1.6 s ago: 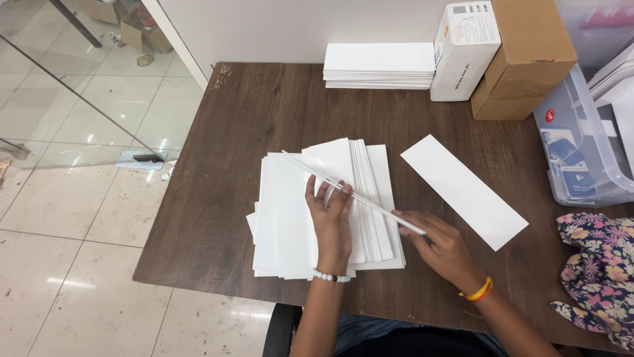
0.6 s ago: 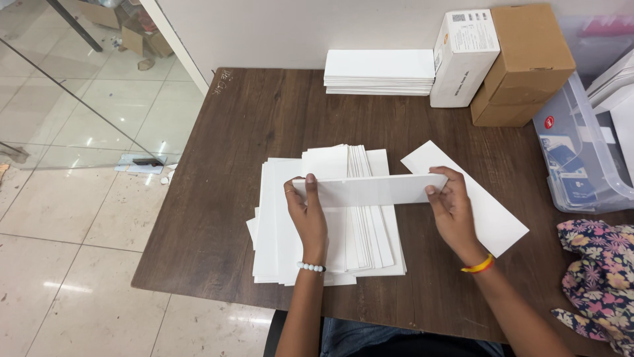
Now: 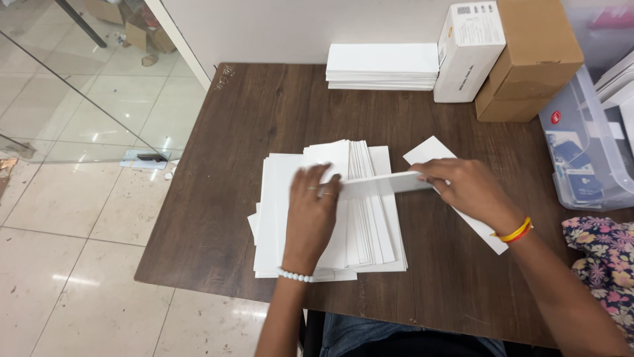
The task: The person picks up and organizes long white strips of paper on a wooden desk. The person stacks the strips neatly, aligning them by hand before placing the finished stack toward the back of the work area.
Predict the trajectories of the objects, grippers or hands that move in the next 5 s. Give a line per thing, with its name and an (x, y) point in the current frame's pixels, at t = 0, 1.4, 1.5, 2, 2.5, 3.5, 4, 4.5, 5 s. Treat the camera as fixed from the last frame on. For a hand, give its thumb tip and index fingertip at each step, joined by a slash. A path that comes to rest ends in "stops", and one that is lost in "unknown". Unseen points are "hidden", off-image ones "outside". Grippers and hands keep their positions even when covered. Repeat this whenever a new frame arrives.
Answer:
bunch of white paper strips: (374, 184) (384, 49) stops
single white paper strip: (464, 194) (464, 194) (464, 194) (464, 194) (497, 227) (506, 238) (444, 177) (329, 193) hidden
bunch of white paper strips: hidden hidden hidden hidden (326, 200) (332, 200) (310, 199) (323, 195) (330, 182)
left hand: (335, 189)/(336, 176) (344, 77)/(351, 64) (344, 77)/(351, 62) (342, 101)/(349, 58) (336, 184)/(300, 153) (352, 201)/(308, 165) (319, 188)/(300, 167) (321, 185)/(317, 185) (308, 185)/(276, 166)
right hand: (428, 178)/(414, 167) (419, 68)/(417, 68) (418, 71)/(415, 71) (416, 103)/(415, 76) (442, 187)/(460, 165) (473, 194)/(483, 197) (464, 136)/(458, 136) (324, 187)/(325, 171) (347, 205)/(339, 174)

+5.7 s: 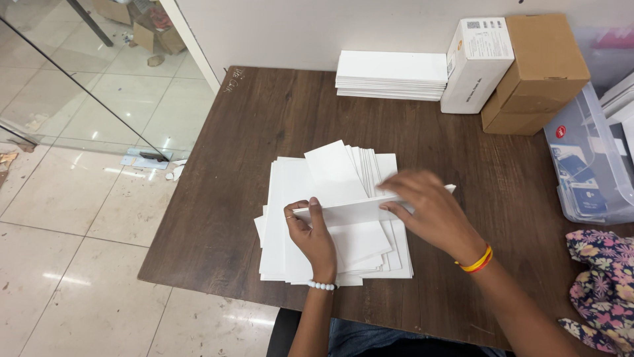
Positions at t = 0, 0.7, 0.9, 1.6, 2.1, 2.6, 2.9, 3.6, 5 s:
bunch of white paper strips: (371, 207) (366, 201) (366, 197) (356, 204) (378, 127) (389, 76) (390, 63) (391, 54) (393, 64)
left hand: (312, 201)/(312, 208) (304, 195)/(305, 195) (305, 192)/(306, 194) (323, 201)/(309, 185) (333, 149)/(351, 128) (346, 103)/(363, 82) (349, 93)/(361, 74) (346, 81)/(359, 72) (344, 222)/(318, 210)
right hand: (384, 206)/(380, 181) (445, 185)/(422, 195) (440, 181)/(420, 188) (409, 196)/(398, 187) (423, 145)/(417, 136) (428, 100)/(424, 95) (420, 89)/(421, 92) (418, 82)/(424, 84) (359, 214)/(366, 196)

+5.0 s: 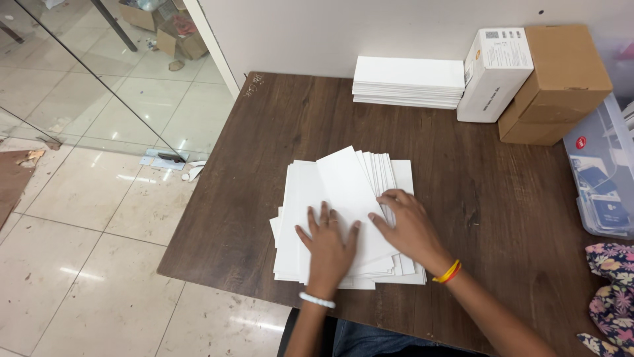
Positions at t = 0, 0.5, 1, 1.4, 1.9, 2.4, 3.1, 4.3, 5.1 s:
bunch of white paper strips: (359, 208) (381, 208) (389, 196) (386, 211) (394, 210) (398, 209) (386, 207) (413, 70) (413, 64)
left hand: (357, 225)/(331, 212) (389, 237)/(357, 215) (352, 204)/(308, 179) (343, 201)/(329, 199) (331, 204)/(326, 201) (340, 199)/(328, 198) (332, 195)/(321, 196) (368, 94)/(378, 81) (374, 98)/(382, 77)
right hand: (372, 218)/(380, 201) (392, 221)/(405, 192) (438, 212)/(430, 196) (427, 217)/(418, 206) (496, 199)/(446, 185) (480, 201)/(471, 200) (431, 215)/(421, 196) (447, 95)/(441, 83) (432, 99)/(435, 80)

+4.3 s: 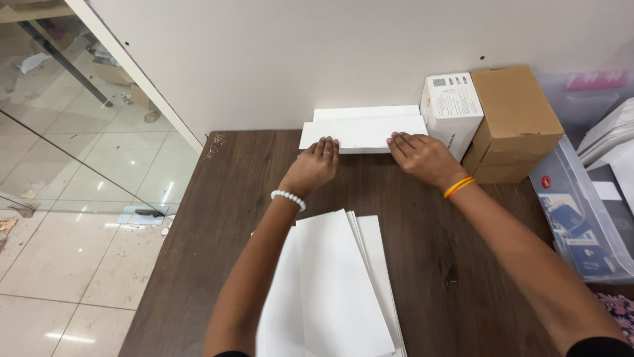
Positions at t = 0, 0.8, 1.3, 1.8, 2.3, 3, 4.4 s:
left hand: (325, 154)/(334, 141) (335, 152)/(340, 132) (338, 168)/(337, 136) (342, 183)/(315, 165) (357, 168)/(313, 152) (321, 159)/(301, 144) (319, 149)/(310, 139)
right hand: (402, 151)/(395, 139) (392, 148)/(392, 130) (382, 198)/(389, 172) (394, 207)/(394, 191) (377, 183)/(400, 154) (379, 179)/(403, 150) (381, 173)/(398, 150)

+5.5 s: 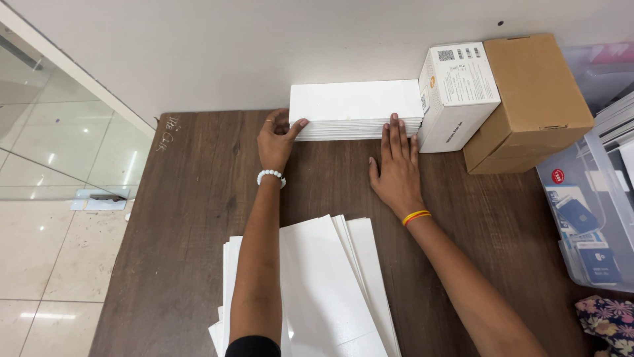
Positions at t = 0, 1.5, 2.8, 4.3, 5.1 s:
bunch of white paper strips: hidden hidden (336, 299) (324, 308) (344, 293)
left hand: (308, 121)/(288, 112) (305, 142)/(292, 131) (331, 246)/(303, 225) (194, 293)/(228, 288) (271, 291)/(241, 287)
right hand: (373, 159)/(389, 124) (374, 161)/(385, 131) (396, 291)/(399, 263) (415, 343)/(410, 329) (413, 300)/(422, 261)

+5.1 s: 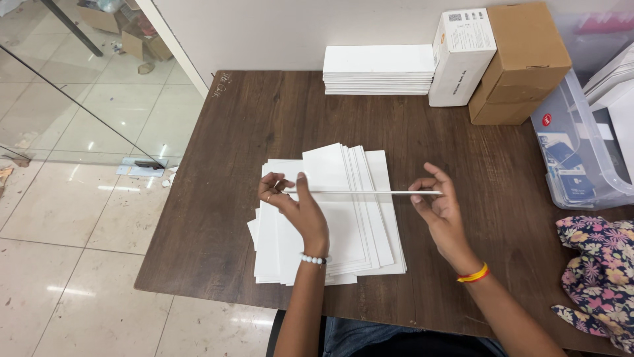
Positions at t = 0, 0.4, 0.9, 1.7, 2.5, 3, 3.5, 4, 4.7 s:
bunch of white paper strips: (359, 192) (358, 183) (359, 180) (360, 181) (371, 68) (375, 53) (373, 58) (379, 59) (379, 59)
left hand: (302, 178)/(280, 174) (309, 170)/(291, 168) (313, 165)/(297, 172) (322, 202)/(330, 183) (325, 87)/(333, 71) (332, 77)/(338, 73) (337, 78)/(338, 74) (326, 163)/(302, 140) (366, 200)/(319, 162)
right hand: (414, 199)/(424, 168) (408, 187)/(406, 176) (416, 170)/(410, 174) (415, 185)/(396, 172) (403, 81)/(404, 75) (407, 79)/(408, 81) (405, 90)/(401, 83) (414, 141)/(426, 125) (398, 172)/(392, 171)

